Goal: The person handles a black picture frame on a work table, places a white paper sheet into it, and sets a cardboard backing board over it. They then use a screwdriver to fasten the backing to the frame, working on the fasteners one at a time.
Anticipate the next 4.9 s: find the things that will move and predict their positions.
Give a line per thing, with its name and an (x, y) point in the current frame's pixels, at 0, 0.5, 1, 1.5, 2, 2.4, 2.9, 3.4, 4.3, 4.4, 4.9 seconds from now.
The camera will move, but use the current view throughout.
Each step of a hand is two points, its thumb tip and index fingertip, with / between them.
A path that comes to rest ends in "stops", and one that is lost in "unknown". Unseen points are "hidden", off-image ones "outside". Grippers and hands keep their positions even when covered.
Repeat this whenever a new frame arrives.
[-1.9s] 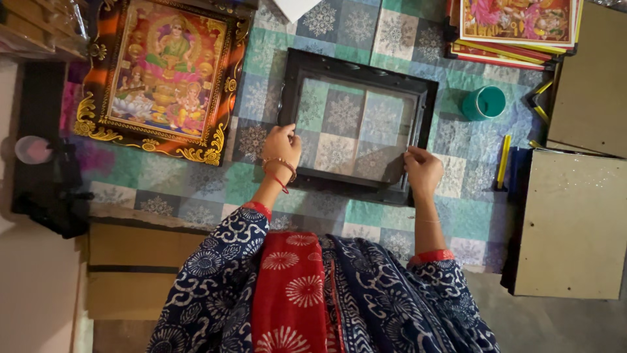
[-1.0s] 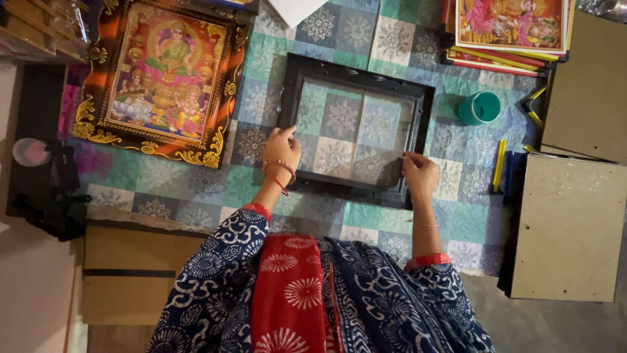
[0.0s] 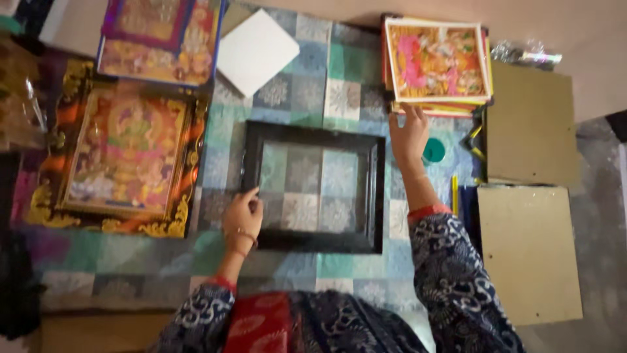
white-backed picture sheet: (438, 61) (444, 60) (483, 47) (375, 149) (328, 142) (321, 179) stops
left hand: (260, 201)/(257, 189) (256, 203)/(252, 193) (271, 178)/(267, 163) (355, 140)/(363, 120) (277, 135)/(266, 120) (283, 164)/(272, 152) (272, 172)/(269, 156) (271, 171)/(268, 156) stops
right hand: (392, 113)/(402, 102) (405, 97)/(403, 96) (529, 68)/(520, 62) (440, 140)/(440, 139) (396, 179)/(390, 174) (369, 192)/(369, 188) (371, 201)/(378, 196) stops

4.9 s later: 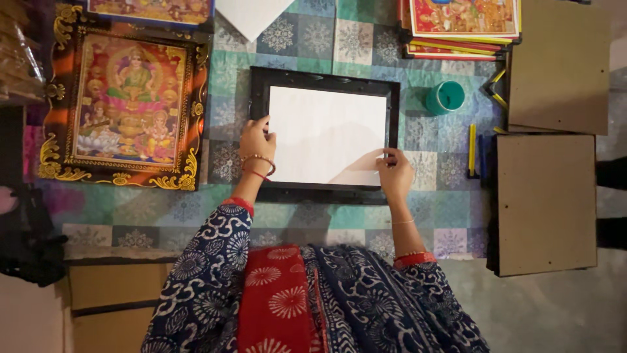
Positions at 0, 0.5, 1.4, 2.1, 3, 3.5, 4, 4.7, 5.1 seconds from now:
brown cardboard backing board: (559, 67) (559, 67) (559, 67) (559, 67) (577, 52) (614, 27) outside (329, 149) (319, 146)
left hand: (273, 133)/(268, 117) (278, 129)/(273, 115) (279, 129)/(273, 115) (257, 164)/(241, 142) (317, 166)/(303, 141) (325, 163)/(315, 140) (327, 136)/(319, 110) (236, 118)/(240, 112) (246, 132)/(241, 125)
right hand: (379, 160)/(385, 151) (382, 159)/(389, 149) (393, 156)/(400, 147) (490, 186)/(511, 185) (508, 122)/(518, 120) (602, 96)/(620, 84) outside (466, 95)/(453, 95) (397, 150)/(401, 135)

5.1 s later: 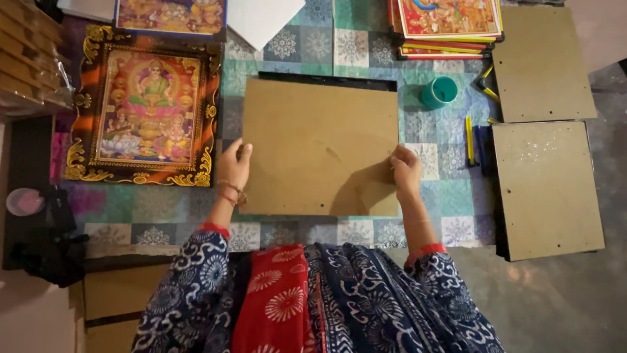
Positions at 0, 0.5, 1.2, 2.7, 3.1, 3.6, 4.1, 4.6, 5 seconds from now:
brown cardboard backing board: (321, 148) (323, 135) (326, 133) (324, 134) stops
left hand: (251, 144)/(246, 138) (266, 142)/(253, 132) (271, 150)/(252, 133) (284, 108)/(272, 90) (282, 114)/(272, 96) (288, 149)/(276, 118) (296, 212)/(293, 179) (348, 171)/(345, 140) (384, 145)/(384, 125)
right hand: (393, 154)/(395, 140) (392, 141)/(393, 134) (374, 141)/(376, 135) (382, 113)/(380, 94) (375, 117)/(379, 101) (394, 143)/(402, 126) (395, 194)/(406, 174) (416, 103)/(417, 100) (403, 111)/(403, 110)

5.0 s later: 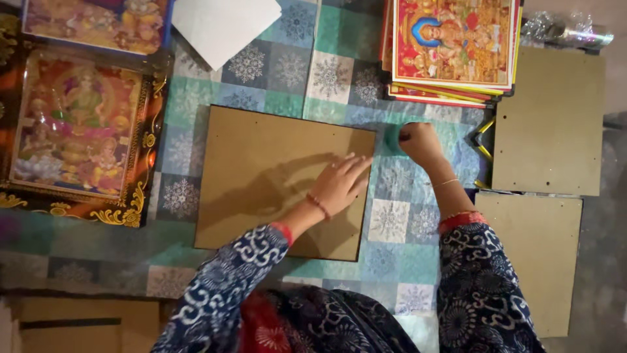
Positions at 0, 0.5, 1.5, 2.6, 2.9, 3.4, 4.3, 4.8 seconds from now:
small screw: hidden hidden (351, 128) (369, 158) (368, 160) (371, 161) (371, 160) (366, 161)
left hand: (366, 181)/(371, 158) (370, 136)/(375, 134) (344, 128)/(344, 127) (341, 148)/(344, 146) (341, 147)/(343, 145) (339, 146)/(342, 144) (339, 145)/(342, 143) (341, 135)/(342, 132)
right hand: (400, 137)/(400, 135) (395, 138)/(396, 133) (361, 133)/(364, 128) (373, 162)/(372, 154) (373, 163)/(373, 157) (375, 164)/(375, 160) (373, 161)/(376, 157) (369, 159)/(370, 160)

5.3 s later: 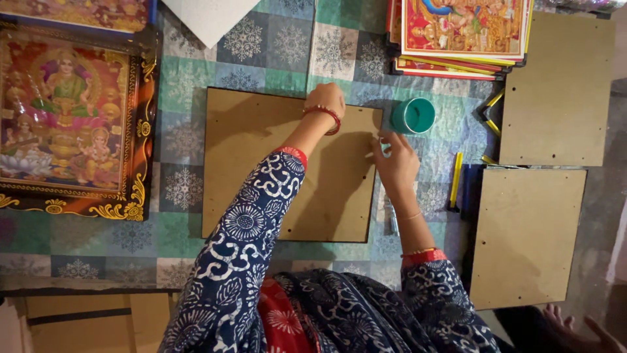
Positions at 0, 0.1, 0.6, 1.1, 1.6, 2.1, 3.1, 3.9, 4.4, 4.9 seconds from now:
left hand: (338, 103)/(339, 105) (336, 100)/(336, 102) (334, 105)/(337, 109) (336, 111)/(336, 111) (340, 114)/(338, 109) (357, 107)/(358, 108) (280, 157)/(276, 160) (263, 98)/(258, 95) (260, 101)/(258, 101) (259, 107)/(260, 99)
right hand: (375, 141)/(380, 137) (385, 147)/(391, 142) (452, 202)/(463, 194) (409, 117)/(412, 111) (396, 117)/(396, 116) (394, 120)/(393, 118) (402, 123)/(398, 121) (401, 125)/(402, 124) stops

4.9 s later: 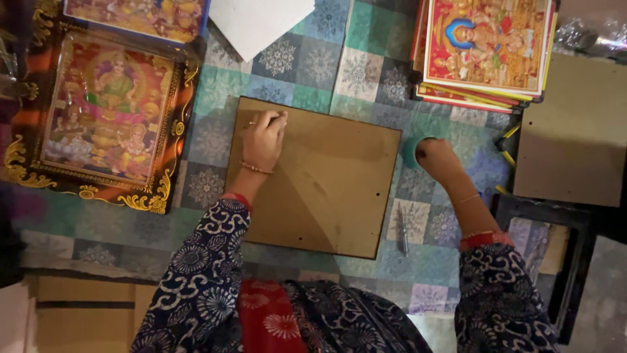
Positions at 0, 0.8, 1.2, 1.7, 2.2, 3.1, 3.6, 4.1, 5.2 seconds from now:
small screw: hidden hidden (438, 156) (380, 224) (382, 226) (382, 229) (382, 230) (378, 228) hidden
left hand: (284, 122)/(286, 115) (287, 114)/(283, 114) (290, 107)/(285, 107) (295, 104)/(291, 104) (301, 106)/(294, 103) (302, 108)/(296, 105) (301, 109)/(294, 105) (299, 108)/(292, 104) (403, 169)/(414, 157)
right hand: (420, 153)/(419, 152) (421, 157)/(421, 153) (440, 163)/(438, 157) (384, 223)/(384, 218) (383, 229)/(385, 223) (384, 231)/(389, 227) (384, 231)/(387, 229) (381, 228)/(386, 227) (398, 170)/(399, 164)

